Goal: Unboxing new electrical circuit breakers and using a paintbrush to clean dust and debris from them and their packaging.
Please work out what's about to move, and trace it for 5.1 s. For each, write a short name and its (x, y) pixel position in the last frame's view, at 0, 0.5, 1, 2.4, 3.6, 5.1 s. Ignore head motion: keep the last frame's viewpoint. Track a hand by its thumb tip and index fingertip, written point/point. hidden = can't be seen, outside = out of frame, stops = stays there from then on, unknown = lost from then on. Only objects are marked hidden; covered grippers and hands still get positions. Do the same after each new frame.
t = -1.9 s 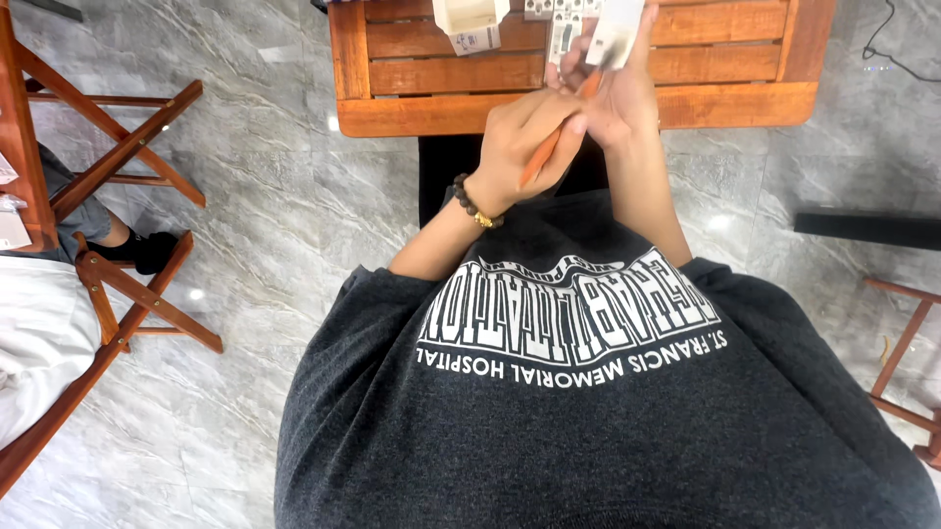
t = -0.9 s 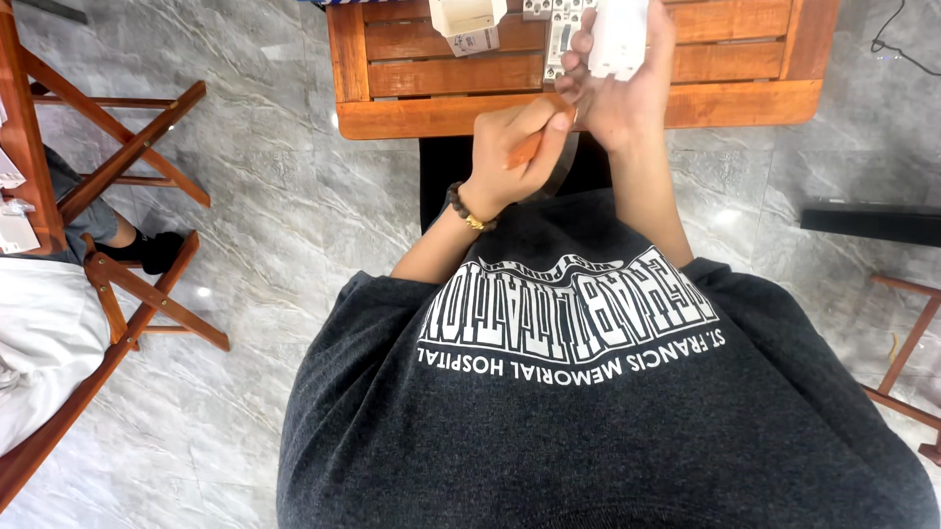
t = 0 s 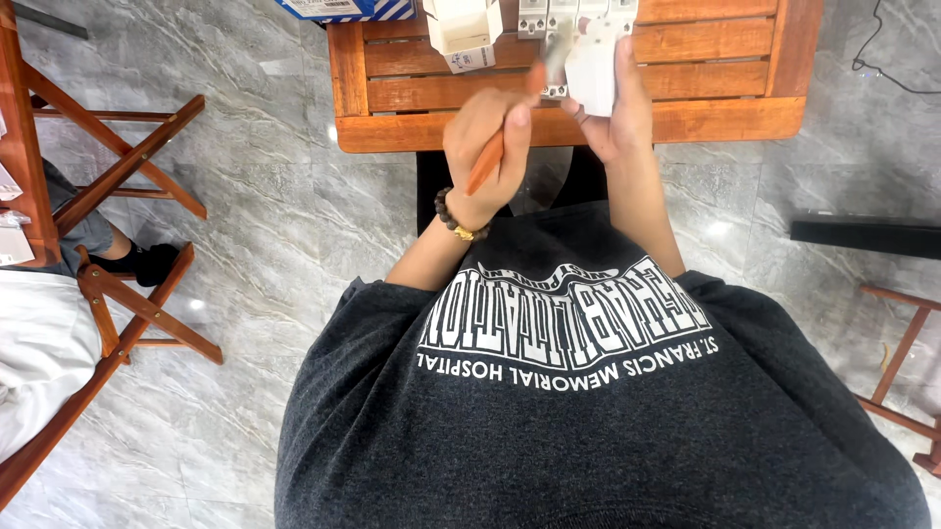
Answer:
orange-handled paintbrush: (522, 106) (478, 77) (481, 60) (508, 87) (493, 109) (552, 89)
left hand: (521, 113)/(539, 117) (474, 59)/(500, 76) (473, 36)/(504, 59) (505, 77)/(520, 86) (518, 93)/(535, 99) (598, 107)/(590, 26)
right hand: (627, 40)/(579, 23) (590, 71)/(585, 53) (608, 71)/(583, 48) (621, 55)/(570, 50) (642, 36)/(570, 66) (626, 42)/(571, 53)

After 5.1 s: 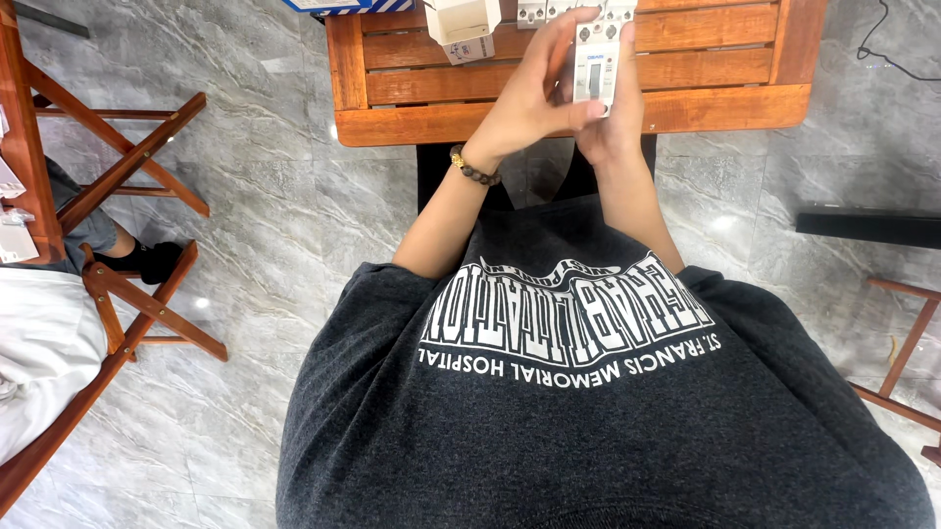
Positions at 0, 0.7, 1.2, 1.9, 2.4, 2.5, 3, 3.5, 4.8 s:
orange-handled paintbrush: (556, 81) (549, 71) (545, 60) (492, 84) (537, 96) (528, 99) (564, 153) (557, 153) (504, 90)
white circuit breaker: (595, 69) (583, 80) (586, 80) (607, 57) (607, 61) (608, 68) (624, 50) (623, 53) (555, 117)
left hand: (602, 99)/(594, 16) (592, 64)/(590, 31) (584, 60)/(592, 29) (496, 80)/(517, 50) (569, 108)/(557, 127) (569, 104)/(569, 106) (587, 139)/(572, 146) (582, 130)/(563, 144) (546, 132)/(569, 77)
right hand: (631, 32)/(574, 45) (620, 40)/(566, 36) (619, 44)/(564, 43) (652, 25)/(592, 26) (652, 30)/(598, 12) (652, 29)/(597, 31) (670, 27)/(603, 27) (673, 31)/(604, 30) (550, 72)/(520, 110)

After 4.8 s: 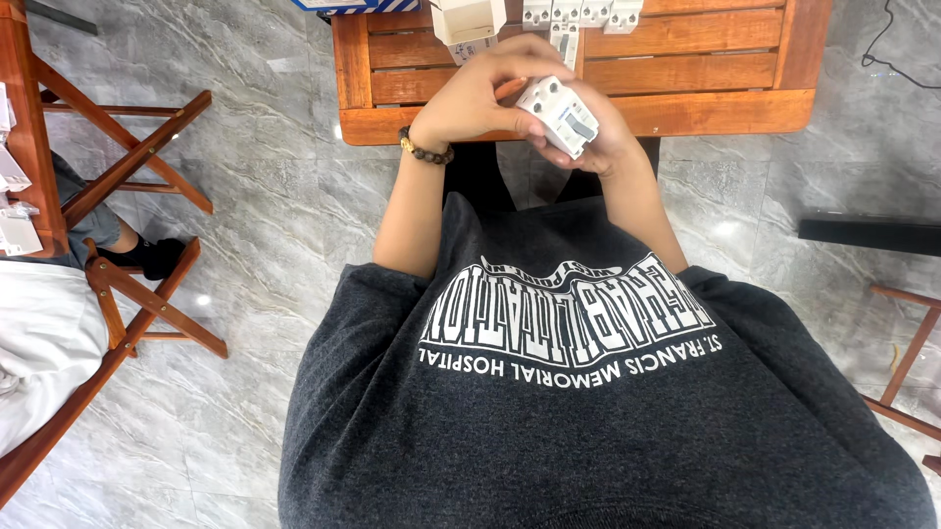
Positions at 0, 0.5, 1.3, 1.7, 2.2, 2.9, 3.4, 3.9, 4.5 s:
orange-handled paintbrush: (509, 88) (402, 66) (375, 53) (448, 27) (489, 48) (477, 58) (476, 66) (476, 73) (470, 79)
white circuit breaker: (559, 116) (481, 65) (450, 32) (525, 13) (549, 43) (555, 66) (557, 73) (561, 75) (554, 74)
small white cardboard box: (469, 26) (472, 14) (502, 22) (555, 62) (560, 66) (561, 72) (560, 79) (564, 82) (555, 80)
left hand: (550, 131)/(574, 76) (462, 90)/(462, 26) (433, 54)/outside (507, 34)/outside (543, 66)/(530, 9) (553, 71)/(550, 35) (554, 73)/(557, 39) (553, 78)/(560, 38) (536, 90)/(553, 49)
right hand: (554, 71)/(524, 110) (484, 50)/outside (493, 53)/outside (556, 71)/outside (555, 85)/(575, 12) (548, 94)/(573, 31) (548, 101)/(578, 77) (554, 101)/(580, 82) (551, 99)/(574, 90)

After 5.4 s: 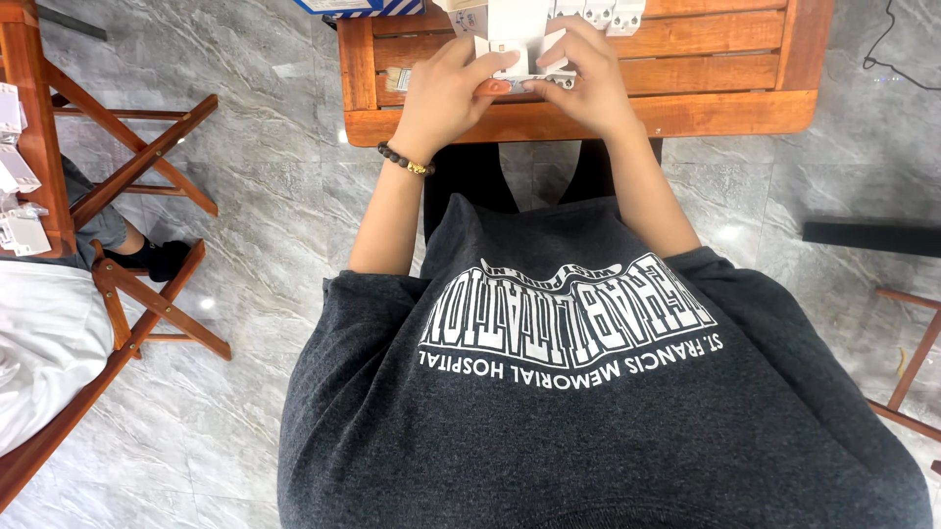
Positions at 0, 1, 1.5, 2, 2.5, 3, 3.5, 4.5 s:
orange-handled paintbrush: (453, 84) (428, 84) (411, 98) (457, 103) (551, 103) (551, 101) (573, 92) (563, 71)
white circuit breaker: (522, 62) (497, 53) (497, 53) (497, 53) hidden hidden hidden hidden
small white cardboard box: (520, 65) (504, 43) stops
clear plastic bag of screws: hidden hidden hidden (610, 9) (604, 25) stops
left hand: (501, 78)/(510, 58) (471, 88)/(407, 10) (451, 93)/(395, 23) (443, 91)/(470, 73) (587, 86)/(586, 94) (586, 78)/(584, 93) (603, 82)/(609, 82) (585, 55)/(598, 59)

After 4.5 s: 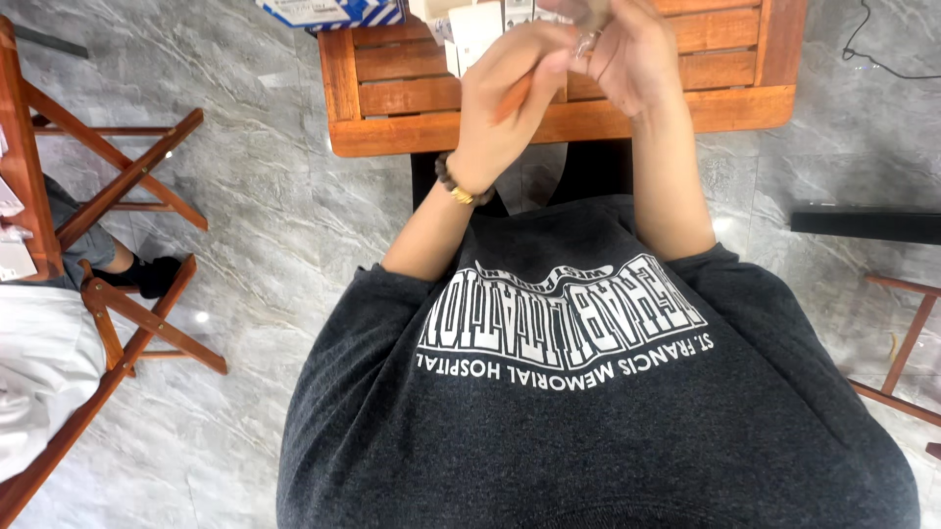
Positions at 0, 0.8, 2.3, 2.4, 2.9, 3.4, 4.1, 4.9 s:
orange-handled paintbrush: (538, 73) (496, 45) (509, 96) (544, 89) (550, 101) (544, 107) (551, 120) (508, 92)
clear plastic bag of screws: (585, 29) (566, 21) (584, 52) (583, 57) (590, 48) (585, 47) (583, 49) (570, 55)
left hand: (559, 57)/(573, 59) (541, 40)/(543, 26) (537, 121)/(542, 71) (569, 106)/(570, 59) (579, 94)/(576, 86) (557, 99)/(548, 115) (578, 114)/(533, 134) (515, 63)/(529, 68)
right hand: outside outside outside outside/(536, 3) outside/(585, 29) outside outside outside/(586, 34)

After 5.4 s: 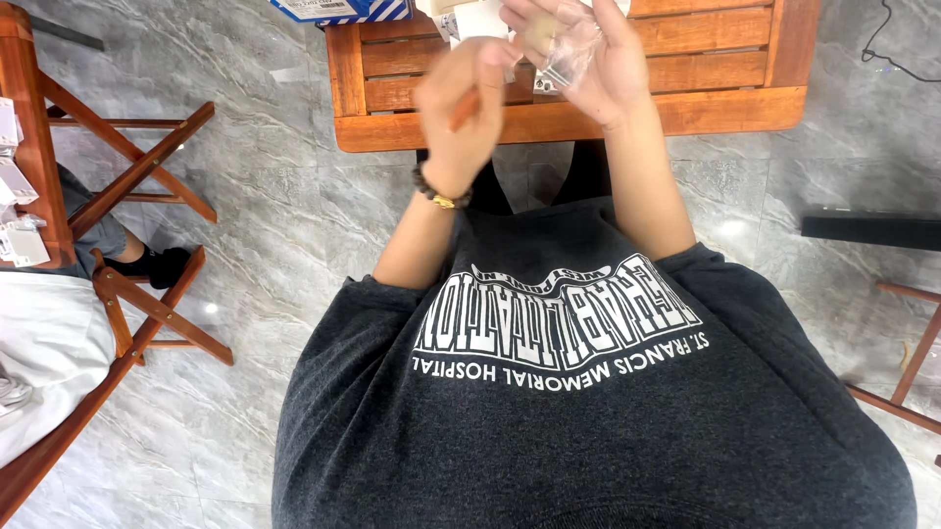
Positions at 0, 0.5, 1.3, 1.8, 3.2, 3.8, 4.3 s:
orange-handled paintbrush: (497, 81) (471, 46) (477, 64) (481, 75) (480, 31) (464, 63) (459, 65)
clear plastic bag of screws: (568, 57) (551, 81) (543, 31) (569, 58) (541, 22) (527, 39) hidden
left hand: (491, 57)/(516, 69) (540, 46)/(541, 41) outside (566, 100)/(539, 75) (540, 39)/(537, 21) (501, 56)/(525, 36) (498, 44)/(486, 51)
right hand: outside (558, 8)/(498, 18) (548, 53)/(543, 48) (569, 36)/(556, 36) (547, 40)/(553, 35) (533, 40)/(529, 31) (517, 42)/(523, 33)

